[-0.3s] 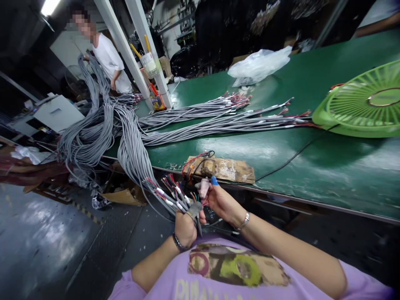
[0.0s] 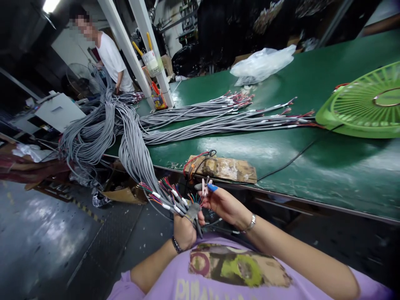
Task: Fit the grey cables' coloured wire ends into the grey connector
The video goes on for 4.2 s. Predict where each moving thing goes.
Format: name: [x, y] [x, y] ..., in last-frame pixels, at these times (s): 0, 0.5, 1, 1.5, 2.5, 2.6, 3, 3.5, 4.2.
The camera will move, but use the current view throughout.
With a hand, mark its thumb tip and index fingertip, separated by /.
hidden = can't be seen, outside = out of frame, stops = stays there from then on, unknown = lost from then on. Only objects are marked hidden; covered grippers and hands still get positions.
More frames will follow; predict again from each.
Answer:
left hand: [197, 203]/[198, 209] [199, 201]/[201, 210] [201, 205]/[202, 213] [198, 202]/[201, 212] [201, 204]/[203, 213] [201, 205]/[201, 213] [201, 201]/[204, 210] [200, 207]/[202, 215] [204, 209]/[205, 215]
right hand: [207, 184]/[201, 188] [204, 197]/[203, 202] [202, 201]/[205, 208] [214, 189]/[208, 197] [212, 179]/[205, 188] [210, 181]/[205, 189] [208, 181]/[204, 186] [207, 198]/[207, 203] [212, 207]/[209, 208]

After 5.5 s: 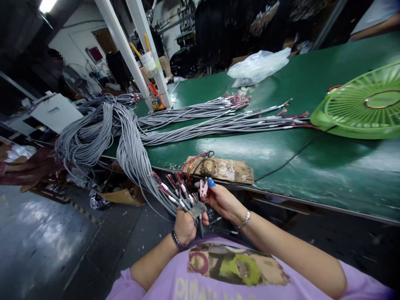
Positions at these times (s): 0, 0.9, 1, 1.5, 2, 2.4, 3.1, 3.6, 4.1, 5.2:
bunch of grey cables with coloured wire ends: [179, 201] [176, 204] [176, 204] [177, 207] [173, 217] [190, 239] [166, 237] [183, 219] [177, 211] [178, 208]
left hand: [203, 201]/[206, 211] [198, 200]/[201, 209] [199, 201]/[202, 210] [200, 206]/[202, 214] [197, 215]/[203, 216] [222, 253]/[215, 238] [191, 232]/[196, 228] [208, 224]/[209, 220] [200, 215]/[203, 221] [200, 206]/[202, 212]
right hand: [208, 179]/[201, 188] [207, 182]/[202, 186] [207, 182]/[202, 186] [212, 181]/[208, 191] [214, 207]/[211, 207] [207, 249]/[202, 240] [225, 236]/[220, 231] [207, 237]/[204, 237] [205, 213]/[205, 212] [203, 206]/[208, 210]

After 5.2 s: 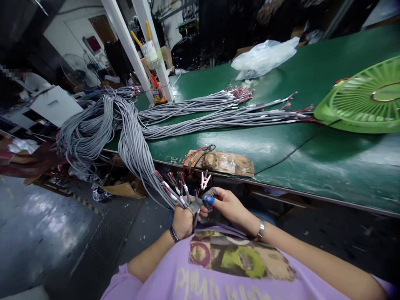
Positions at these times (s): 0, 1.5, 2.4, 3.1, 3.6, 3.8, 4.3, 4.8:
bunch of grey cables with coloured wire ends: [179, 199] [189, 205] [184, 193] [187, 191] [183, 194] stops
left hand: [201, 198]/[203, 203] [210, 213]/[207, 222] [206, 201]/[202, 207] [208, 197]/[204, 203] stops
right hand: [204, 197]/[208, 201] [204, 207]/[204, 200] [214, 177]/[208, 187] [208, 171]/[200, 178] [208, 177]/[204, 183] stops

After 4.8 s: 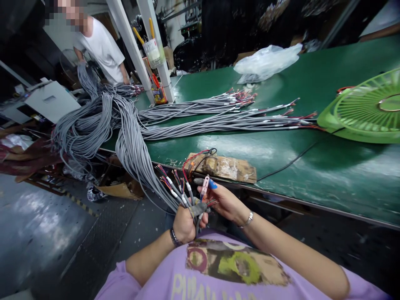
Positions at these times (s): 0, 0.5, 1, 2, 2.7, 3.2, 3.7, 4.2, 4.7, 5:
bunch of grey cables with coloured wire ends: [182, 197] [182, 197] [183, 197] [182, 198] [181, 201] [179, 201] stops

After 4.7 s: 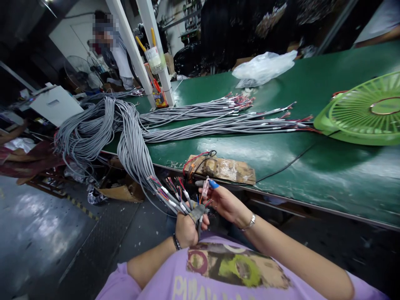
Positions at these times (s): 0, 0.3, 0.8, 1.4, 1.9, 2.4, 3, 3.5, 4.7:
bunch of grey cables with coloured wire ends: [178, 204] [179, 203] [181, 203] [178, 203] [180, 202] [180, 209] [182, 206] [181, 207] [187, 197]
left hand: [202, 202]/[204, 214] [203, 201]/[203, 212] [204, 201]/[205, 213] [201, 200]/[202, 209] [201, 199]/[203, 209] [205, 209]/[205, 220] [208, 212]/[207, 218] [206, 211]/[205, 216] [211, 200]/[212, 208]
right hand: [208, 181]/[204, 187] [209, 182]/[205, 187] [210, 182]/[204, 185] [208, 181]/[205, 188] [208, 178]/[203, 183] [209, 197]/[207, 205] [214, 205]/[211, 210] [203, 207]/[207, 211] [210, 177]/[194, 190]

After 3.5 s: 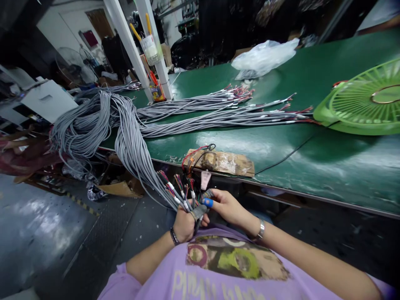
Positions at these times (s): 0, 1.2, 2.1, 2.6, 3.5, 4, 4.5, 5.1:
bunch of grey cables with coloured wire ends: [181, 201] [186, 191] [179, 200] [180, 201] [183, 201] [175, 199] [181, 192] [180, 195]
left hand: [205, 204]/[204, 209] [210, 193]/[211, 201] [204, 198]/[205, 207] [206, 204]/[205, 212] [208, 207]/[206, 212] [200, 202]/[200, 208] [206, 198]/[206, 202] [206, 199]/[206, 204]
right hand: [202, 201]/[206, 204] [209, 171]/[194, 184] [207, 198]/[209, 202] [203, 196]/[208, 202] [201, 205]/[204, 208] [209, 189]/[209, 197] [209, 173]/[205, 185] [211, 171]/[201, 182]

